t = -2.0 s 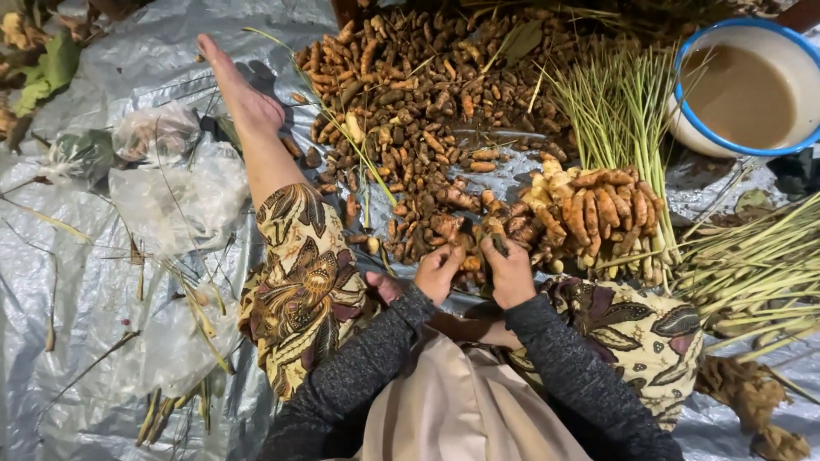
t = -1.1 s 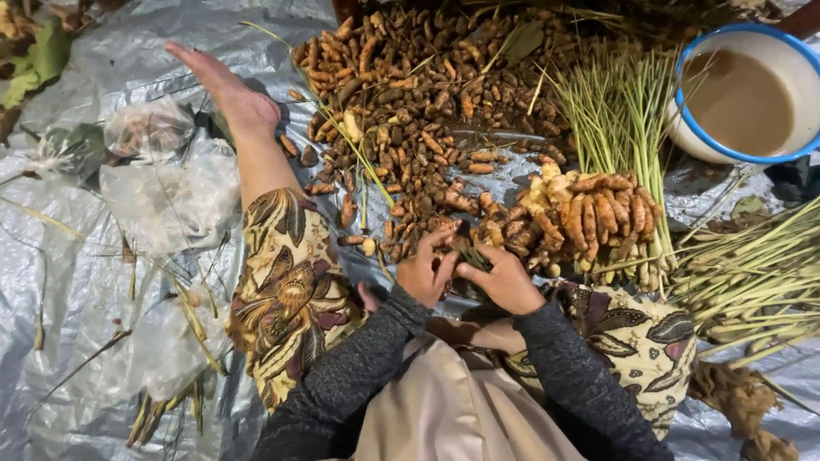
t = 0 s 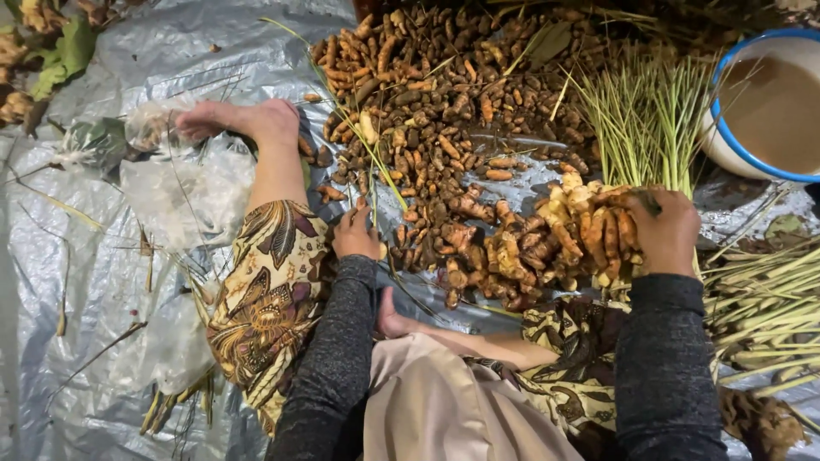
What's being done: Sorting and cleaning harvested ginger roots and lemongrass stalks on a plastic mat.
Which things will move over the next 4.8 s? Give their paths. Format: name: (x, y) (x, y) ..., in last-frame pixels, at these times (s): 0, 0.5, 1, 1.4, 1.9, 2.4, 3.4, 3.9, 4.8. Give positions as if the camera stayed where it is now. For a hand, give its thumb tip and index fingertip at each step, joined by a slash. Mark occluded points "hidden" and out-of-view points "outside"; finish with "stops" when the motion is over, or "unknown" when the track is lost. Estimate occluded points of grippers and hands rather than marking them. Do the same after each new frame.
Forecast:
dark green scouring pad: (648, 202) (693, 221) (475, 242) (509, 251) (501, 252) (511, 247) (473, 261) (487, 250) (495, 243)
long orange turmeric root: hidden (358, 210) (451, 250) (478, 252) (478, 250) (484, 258) (458, 245) (463, 249) (463, 251)
left hand: (370, 233)/(369, 210) (361, 217)/(348, 202) (461, 247)/(465, 241) (469, 255)/(474, 243) (466, 253)/(474, 256) (470, 259)/(481, 251) (439, 246)/(445, 218) (477, 270)/(468, 243) (481, 265)/(474, 247)
right hand: (631, 204)/(645, 198) (736, 205)/(728, 189) (478, 237)/(482, 214) (522, 227)/(516, 236) (515, 231)/(506, 236) (521, 231)/(516, 235) (453, 266)/(470, 245) (482, 247)/(478, 231) (487, 248)/(488, 238)

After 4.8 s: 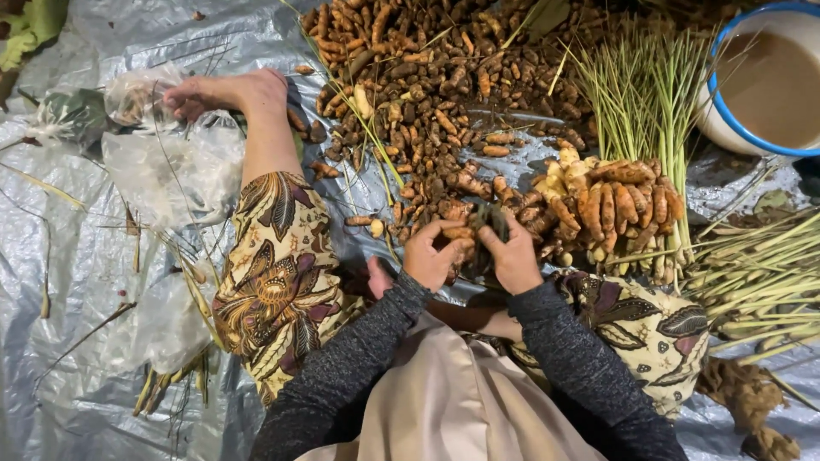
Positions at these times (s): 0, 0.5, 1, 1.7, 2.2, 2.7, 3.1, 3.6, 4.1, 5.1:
dark green scouring pad: (491, 225) (479, 242) (500, 235) (505, 235) (506, 230) (508, 233) (512, 239) (511, 239) (491, 244) (673, 204)
long orange turmeric root: (459, 233) (453, 238) (475, 242) (473, 241) (474, 234) (471, 237) (473, 244) (483, 255) (469, 261) (658, 195)
left hand: (477, 246)/(469, 229) (444, 222)/(457, 233) (473, 253)/(473, 214) (471, 252)/(475, 233) (461, 241)/(464, 240) (448, 222)/(458, 242) (454, 228)/(466, 268) (465, 236)/(469, 276) (473, 247)/(466, 284) (359, 226)/(358, 213)
right hand: (483, 230)/(483, 221) (476, 233)/(474, 237) (489, 229)/(489, 240) (497, 222)/(497, 232) (483, 236)/(487, 232) (500, 224)/(491, 232) (503, 226)/(499, 235) (506, 227)/(493, 236) (475, 238)/(479, 227) (660, 204)/(674, 201)

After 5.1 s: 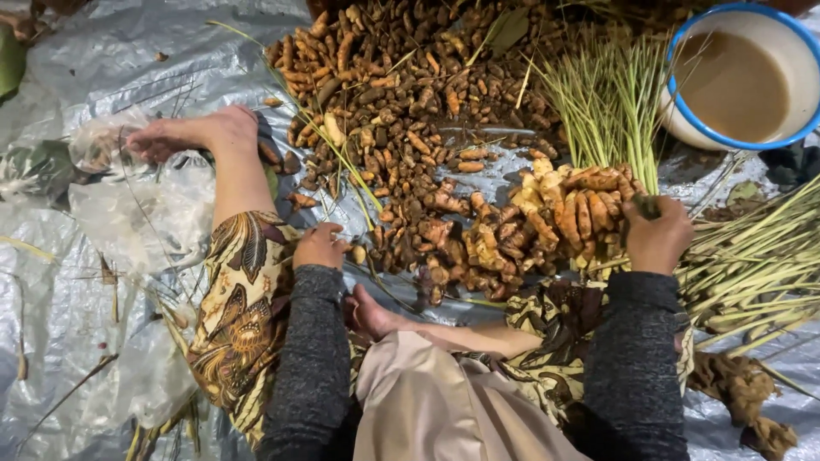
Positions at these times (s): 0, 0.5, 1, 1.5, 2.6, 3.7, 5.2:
dark green scouring pad: (646, 206) (650, 212) (579, 218) (587, 221) (553, 224) (463, 258) (476, 247)
slim orange turmeric root: hidden hidden hidden hidden (406, 208) (426, 249) (449, 271)
left hand: (339, 244)/(338, 231) (361, 256)/(356, 239) (377, 219)/(367, 204) (466, 181)/(474, 164) (406, 213)/(404, 193) (421, 243)/(430, 242) (444, 254)/(444, 258)
right hand: (633, 207)/(646, 203) (660, 206)/(679, 196) (599, 212)/(604, 201) (609, 212)/(602, 201) (556, 216)/(565, 200) (451, 261)/(454, 246) (468, 248)/(472, 248)

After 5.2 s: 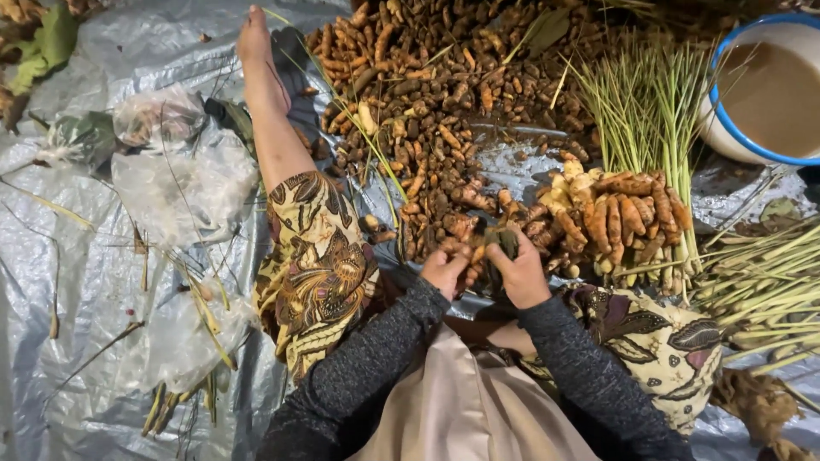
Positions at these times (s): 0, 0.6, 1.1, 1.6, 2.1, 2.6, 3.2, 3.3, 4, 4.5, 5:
dark green scouring pad: (501, 243) (482, 256) (497, 252) (508, 243) (719, 215) (701, 211) (535, 219) (495, 232) (497, 241) (499, 250) (485, 244)
slim orange turmeric root: (473, 265) (462, 264) (470, 260) (486, 259) (698, 203) (679, 201) stops
knobby ginger root cluster: hidden hidden hidden (480, 200) (480, 200) (479, 197) (477, 216) (475, 221) (485, 283) (465, 253) (461, 256)
left hand: (468, 249)/(467, 254) (464, 254)/(464, 248) (483, 268)/(472, 249) (491, 272)/(481, 249) (450, 217)/(454, 199) (466, 194)/(473, 184) (478, 223)/(470, 229) (476, 239)/(472, 239) (461, 255)/(480, 263) (447, 243)/(457, 251) (461, 238)/(456, 224)
right hand: (493, 244)/(497, 243) (461, 265)/(479, 231) (488, 251)/(492, 242) (497, 258)/(503, 245) (699, 206)/(711, 203) (683, 206)/(700, 210) (543, 229)/(538, 207) (498, 238)/(496, 211) (495, 236)/(494, 251) (501, 239)/(493, 235) (490, 250)/(484, 245)

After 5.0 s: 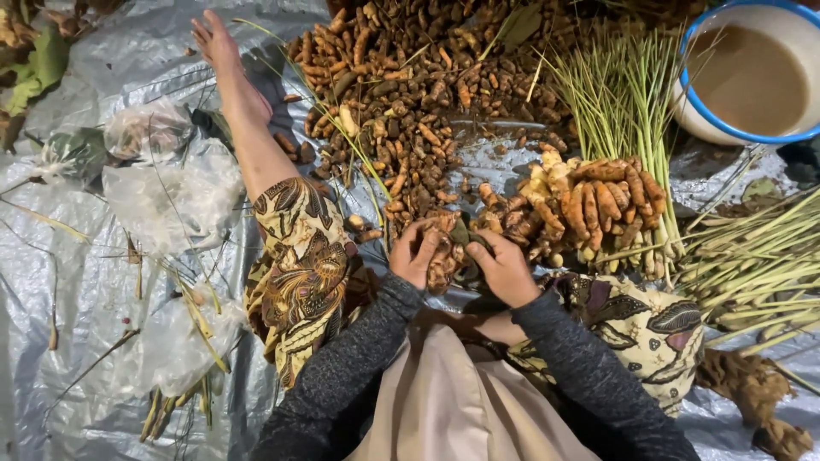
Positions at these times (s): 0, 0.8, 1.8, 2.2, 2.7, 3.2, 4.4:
dark green scouring pad: (466, 239) (474, 234) (463, 249) (593, 208) (579, 216) (594, 200) (474, 239)
knobby ginger root cluster: (442, 252) (443, 248) (461, 268) (565, 228) (558, 235) (549, 227) (549, 227)
reddish knobby ginger root: (446, 219) (446, 219) (446, 219) (446, 219) (451, 222) (441, 227) (461, 257)
left hand: (442, 234)/(437, 220) (425, 228)/(440, 217) (444, 245)/(439, 271) (414, 226)/(419, 221) (440, 239)/(460, 217) (434, 232)/(438, 218) (455, 274)/(442, 267)
right hand: (472, 245)/(466, 240) (476, 229)/(471, 232) (461, 262)/(464, 242) (574, 199)/(592, 203) (554, 214)/(573, 204) (589, 209)/(594, 196) (482, 231)/(488, 216)

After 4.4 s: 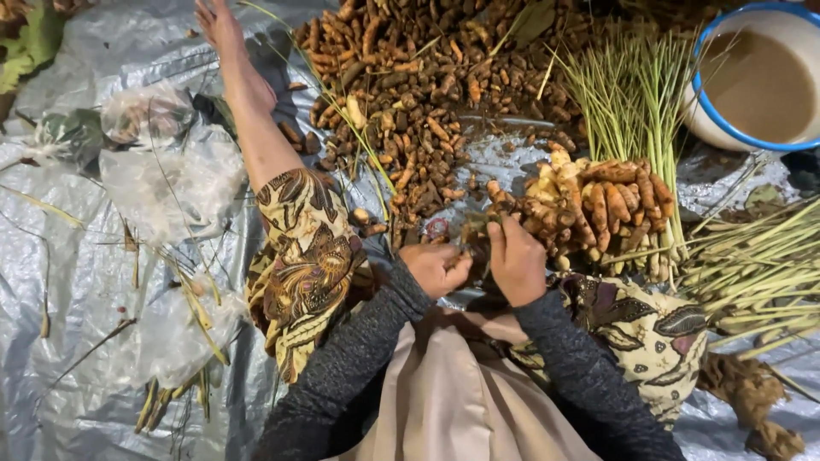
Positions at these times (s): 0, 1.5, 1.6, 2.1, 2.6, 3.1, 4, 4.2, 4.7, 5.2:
dark green scouring pad: (479, 238) (471, 241) (472, 240) (476, 246) (473, 245) (469, 264) hidden hidden (613, 199) (466, 234)
reddish knobby ginger root: (466, 256) (457, 260) (459, 259) (454, 251) (457, 265) (451, 263) (519, 170) stops
left hand: (460, 273)/(447, 266) (453, 237)/(468, 218) (454, 241)/(468, 218) (448, 232)/(433, 220) (458, 242)/(437, 270) (437, 237)/(436, 246) (448, 290)/(462, 267) (450, 282)/(461, 263) (447, 243)/(440, 231) (455, 252)/(456, 241)
right hand: (488, 230)/(494, 216) (479, 248)/(473, 220) (481, 248)/(471, 221) (466, 250)/(476, 246) (459, 255)/(465, 218) (470, 257)/(466, 255) (530, 188)/(540, 182) (539, 172)/(545, 164) (637, 168)/(611, 169) (472, 240)/(473, 226)

